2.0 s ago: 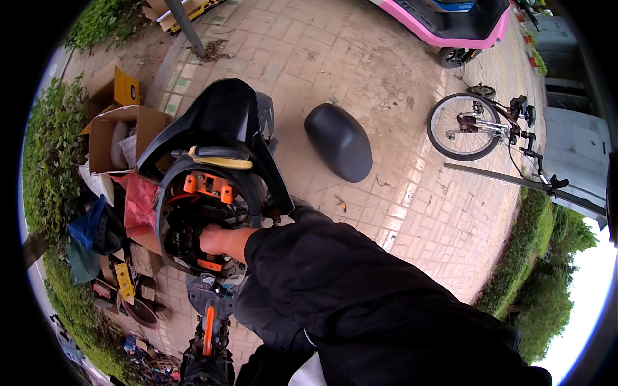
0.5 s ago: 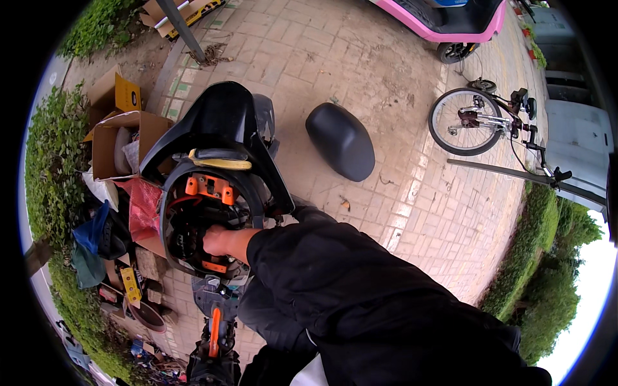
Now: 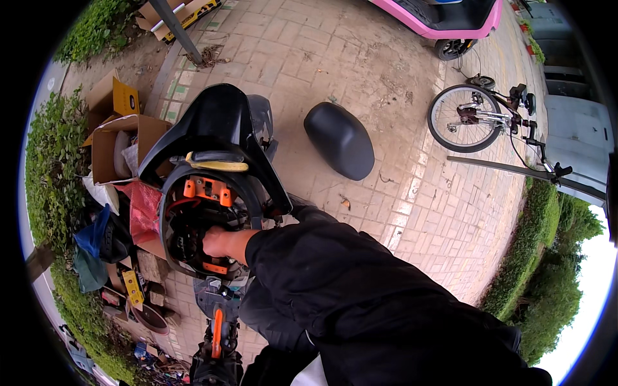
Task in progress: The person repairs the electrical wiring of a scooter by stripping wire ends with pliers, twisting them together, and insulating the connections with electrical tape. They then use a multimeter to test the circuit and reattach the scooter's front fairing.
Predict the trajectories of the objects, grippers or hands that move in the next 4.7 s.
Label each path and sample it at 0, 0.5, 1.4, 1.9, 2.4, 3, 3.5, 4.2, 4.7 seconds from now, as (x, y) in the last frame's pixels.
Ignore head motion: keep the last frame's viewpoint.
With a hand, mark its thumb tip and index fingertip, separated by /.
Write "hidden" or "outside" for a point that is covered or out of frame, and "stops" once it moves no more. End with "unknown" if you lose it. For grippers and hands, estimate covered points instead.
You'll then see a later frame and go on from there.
thin electrical wires: hidden hidden hidden hidden hidden hidden (227, 240) (222, 248) (214, 259)
left hand: outside outside outside outside outside (147, 383)/(131, 381) (178, 317)/(170, 312) (217, 249)/(216, 246) (208, 260)/(213, 257)

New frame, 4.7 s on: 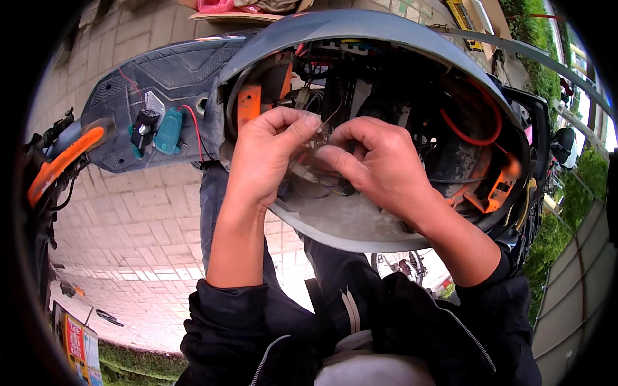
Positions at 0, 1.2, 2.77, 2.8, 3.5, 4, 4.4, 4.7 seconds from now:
yellow and black cutting pliers: (526, 201) (526, 201) (506, 209) (485, 183) (357, 208) (343, 183) (340, 181) (337, 177)
thin electrical wires: (321, 133) (318, 120) (312, 103) (311, 104) (318, 127) (315, 118) (314, 115) (315, 110)
left hand: (311, 118)/(315, 125) (319, 119)/(316, 118) (319, 108)/(319, 102) (317, 110)/(317, 104) (300, 114)/(304, 106) (305, 108)/(308, 106) stops
right hand: (329, 156)/(342, 146) (324, 135)/(326, 138) (486, 203)/(485, 179) (474, 196)/(470, 177) (353, 220)/(337, 214) (334, 191)/(330, 200) (327, 194)/(330, 198) (325, 193)/(329, 198)

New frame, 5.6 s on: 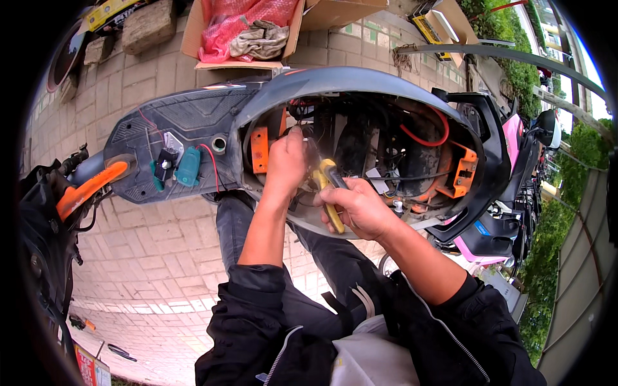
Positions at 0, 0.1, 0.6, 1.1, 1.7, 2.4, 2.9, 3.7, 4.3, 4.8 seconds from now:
yellow and black cutting pliers: (326, 181) (327, 180) (325, 181) (349, 191) (372, 172) (360, 169) (359, 164) (353, 173) (356, 162) (354, 157)
thin electrical wires: (305, 138) (306, 137) (306, 136) (313, 140) (330, 147) (328, 145) (329, 144) (323, 143) stops
left hand: (296, 126)/(300, 153) (296, 125)/(297, 153) (296, 125)/(296, 152) (302, 134)/(310, 138) (326, 151)/(330, 152) (326, 151)/(329, 149) (339, 153)/(328, 153) (338, 153)/(312, 161) (324, 148)/(324, 156) (320, 147)/(321, 155)
right hand: (323, 193)/(320, 201) (326, 190)/(320, 198) (321, 191)/(319, 200) (363, 193)/(352, 203) (381, 197)/(384, 184) (370, 193)/(366, 183) (361, 189)/(368, 192) (357, 180)/(354, 189) (360, 184)/(362, 189) (367, 182)/(369, 181)

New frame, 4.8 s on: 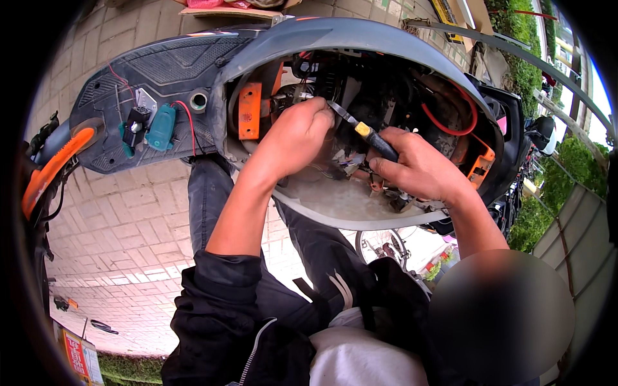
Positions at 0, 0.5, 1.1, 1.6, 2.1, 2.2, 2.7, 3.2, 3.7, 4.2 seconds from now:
yellow and black cutting pliers: (365, 132) (356, 128) (369, 132) (359, 132) (363, 136) (363, 137) (365, 140) (411, 178) (402, 175) (403, 167)
thin electrical wires: (328, 105) (321, 105) (325, 113) (320, 113) (324, 113) (324, 113) (325, 109) (330, 130) (355, 157) (355, 154)
left hand: (326, 114)/(324, 123) (318, 106)/(322, 115) (319, 114)/(325, 110) (324, 122)/(330, 124) (331, 122)/(333, 133) (336, 121)/(328, 132) (325, 106)/(323, 125) (328, 149)/(333, 127) (350, 158)/(350, 152) (347, 133)/(352, 135)
right hand: (378, 164)/(379, 162) (356, 150)/(364, 162) (373, 164)/(377, 142) (378, 161)/(375, 139) (377, 163)/(378, 148) (374, 163)/(379, 150) (380, 151)/(363, 164) (414, 205)/(418, 189) (422, 197)/(422, 184) (429, 185)/(426, 168)

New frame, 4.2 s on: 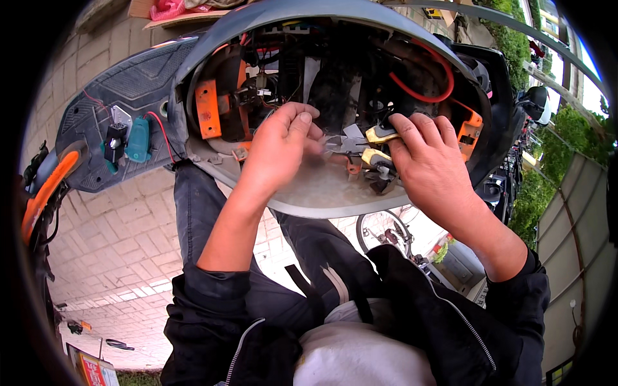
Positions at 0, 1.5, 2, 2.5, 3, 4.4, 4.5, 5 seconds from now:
yellow and black cutting pliers: (377, 145) (376, 154) (372, 141) (371, 141) (369, 139) (381, 107) (401, 127) (494, 156)
thin electrical wires: (322, 137) (336, 133) (330, 131) (331, 131) (330, 127) (323, 127) (318, 133) (314, 135)
left hand: (309, 116)/(317, 118) (333, 136)/(333, 135) (333, 137)/(334, 134) (332, 139)/(335, 134) (335, 133)/(339, 134) (317, 127)/(321, 123) (310, 127)/(312, 125) (308, 129)/(308, 128)
right hand: (408, 161)/(402, 143) (386, 185)/(378, 164) (396, 165)/(387, 140) (396, 169)/(387, 145) (385, 167)/(385, 146) (395, 144)/(392, 146) (408, 166)/(407, 157) (481, 166)/(495, 163)

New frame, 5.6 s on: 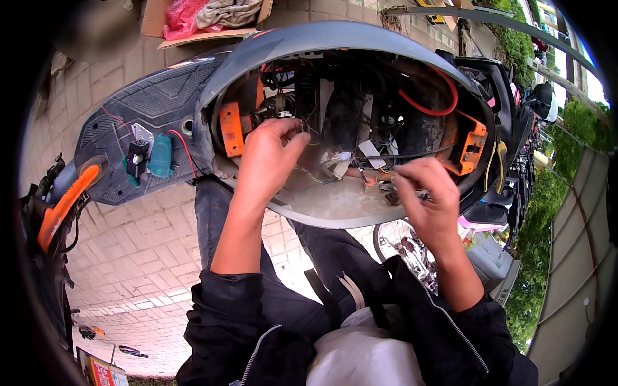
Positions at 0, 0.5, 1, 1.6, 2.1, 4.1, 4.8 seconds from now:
thin electrical wires: (309, 140) (320, 178) (328, 160) (326, 159) (328, 156) (312, 153) (305, 156)
left hand: (303, 139)/(299, 131) (297, 182)/(303, 173) (313, 166)/(317, 156) (318, 165)/(319, 156) (318, 166)/(317, 161) (317, 157)/(316, 158) (307, 160)/(305, 164)
right hand: (404, 179)/(409, 169) (345, 179)/(343, 176) (339, 164)/(336, 162) (336, 166)/(335, 162) (335, 160)/(335, 161) (319, 156)/(314, 155) (319, 161)/(310, 159)

